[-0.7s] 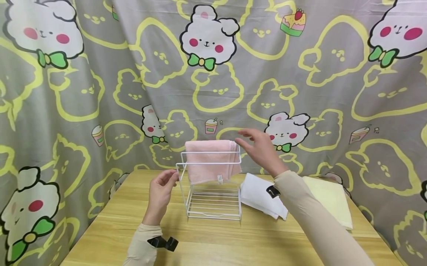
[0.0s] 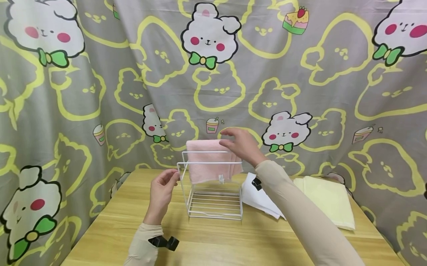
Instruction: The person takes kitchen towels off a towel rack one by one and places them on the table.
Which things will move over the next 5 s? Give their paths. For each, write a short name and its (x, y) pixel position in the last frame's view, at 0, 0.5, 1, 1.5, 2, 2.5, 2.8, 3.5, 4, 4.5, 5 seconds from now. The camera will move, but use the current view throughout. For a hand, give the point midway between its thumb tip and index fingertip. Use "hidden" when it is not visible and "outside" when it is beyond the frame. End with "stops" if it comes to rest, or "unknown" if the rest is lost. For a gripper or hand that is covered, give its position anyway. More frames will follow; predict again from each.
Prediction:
pink towel: (213, 161) (213, 161) (214, 161) (215, 161) (216, 156) (218, 152) (221, 148) (231, 135) (238, 130) (243, 125) (260, 130)
right hand: (220, 138) (218, 142) (219, 143) (220, 142) (222, 135) (228, 128) (232, 123) (247, 110) (257, 104) (264, 97) (280, 99)

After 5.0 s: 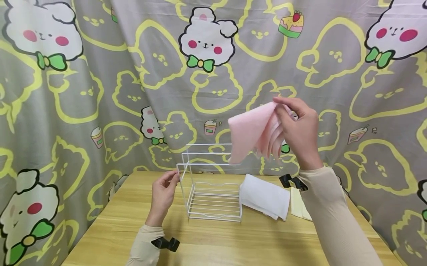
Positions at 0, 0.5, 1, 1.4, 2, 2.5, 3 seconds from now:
pink towel: (258, 132) (268, 141) (286, 161) (294, 183) (288, 220) (275, 233) (273, 236)
right hand: (277, 101) (293, 114) (311, 136) (315, 157) (302, 191) (286, 202) (281, 207)

